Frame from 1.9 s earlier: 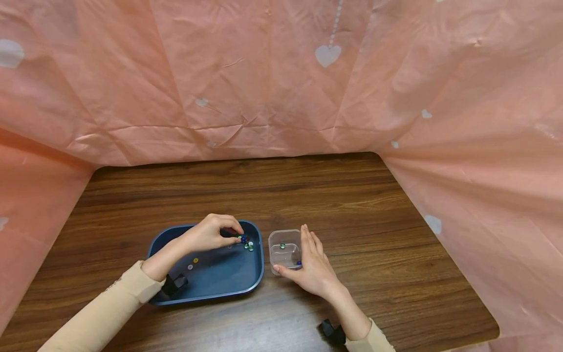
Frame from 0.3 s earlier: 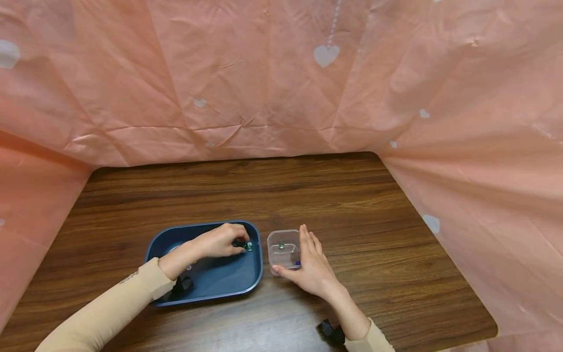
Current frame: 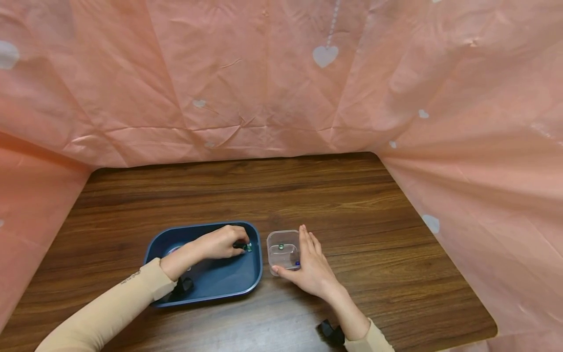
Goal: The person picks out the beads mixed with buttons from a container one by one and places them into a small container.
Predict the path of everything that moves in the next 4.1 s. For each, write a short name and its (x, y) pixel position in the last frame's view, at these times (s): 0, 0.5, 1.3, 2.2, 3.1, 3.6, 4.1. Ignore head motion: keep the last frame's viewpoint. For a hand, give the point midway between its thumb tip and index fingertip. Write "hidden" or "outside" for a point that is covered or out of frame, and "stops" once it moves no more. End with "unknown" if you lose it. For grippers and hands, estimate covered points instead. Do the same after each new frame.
green glass bead: (245, 247) (245, 248) (245, 248) (248, 235) (260, 232) (269, 232) (279, 233)
left hand: (252, 249) (252, 250) (252, 248) (256, 237) (268, 235) (276, 236) (287, 236)

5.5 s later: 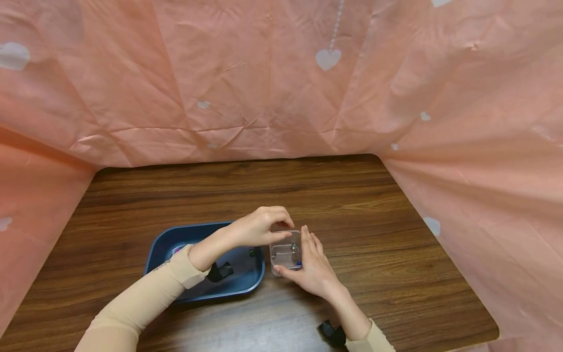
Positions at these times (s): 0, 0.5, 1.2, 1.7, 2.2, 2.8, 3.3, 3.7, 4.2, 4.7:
left hand: (297, 232) (293, 232) (284, 232) (277, 231) (265, 229) (257, 235) (254, 237) (254, 242) (252, 246) (253, 249)

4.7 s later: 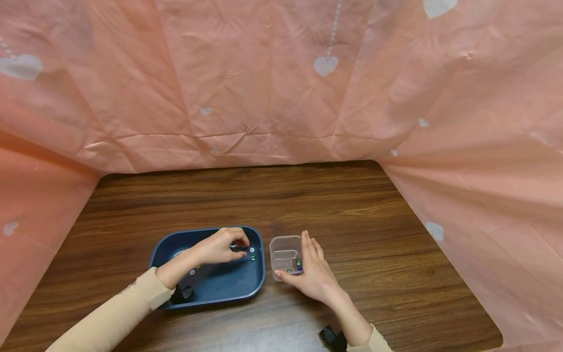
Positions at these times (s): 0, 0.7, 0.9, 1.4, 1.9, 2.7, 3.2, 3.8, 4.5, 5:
green glass bead: (252, 258) (252, 258) (253, 258) (252, 258) (252, 257) (249, 243) (256, 243) (268, 243) (278, 244) (282, 246)
left hand: (254, 252) (256, 257) (258, 259) (259, 259) (259, 258) (256, 246) (264, 245) (275, 246) (284, 247) (288, 248)

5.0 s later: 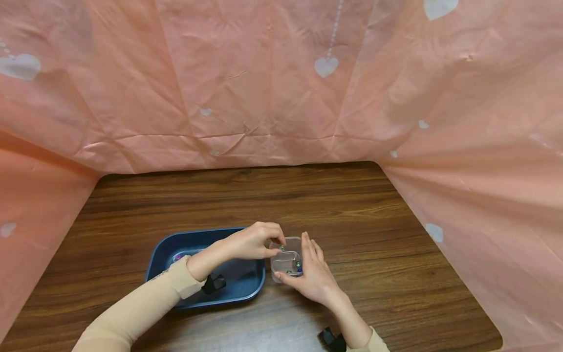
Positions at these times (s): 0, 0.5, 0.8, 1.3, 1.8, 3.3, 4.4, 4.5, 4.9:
left hand: (288, 249) (292, 249) (295, 250) (298, 249) (296, 248) (270, 240) (249, 243) stops

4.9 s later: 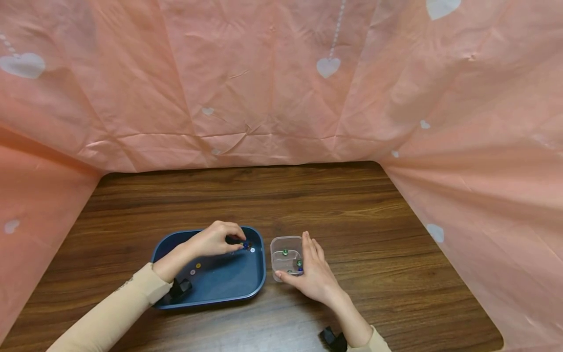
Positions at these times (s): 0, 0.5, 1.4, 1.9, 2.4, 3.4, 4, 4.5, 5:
dark blue glass bead: (246, 245) (246, 245) (246, 245) (245, 249) (245, 250) (246, 244) (257, 238) (265, 236) (275, 234)
left hand: (250, 246) (253, 249) (253, 250) (252, 251) (254, 251) (254, 243) (265, 239) (272, 238) (281, 237)

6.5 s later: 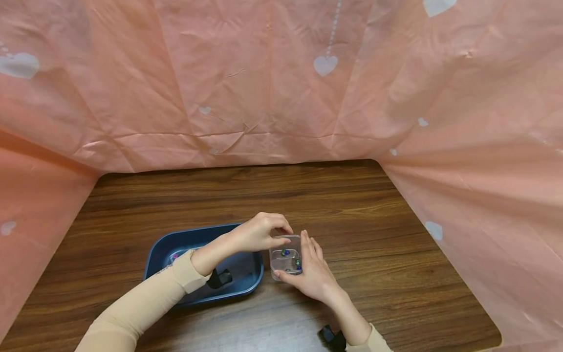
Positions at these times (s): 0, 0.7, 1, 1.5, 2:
left hand: (296, 240) (292, 239) (290, 239) (279, 238) (266, 245)

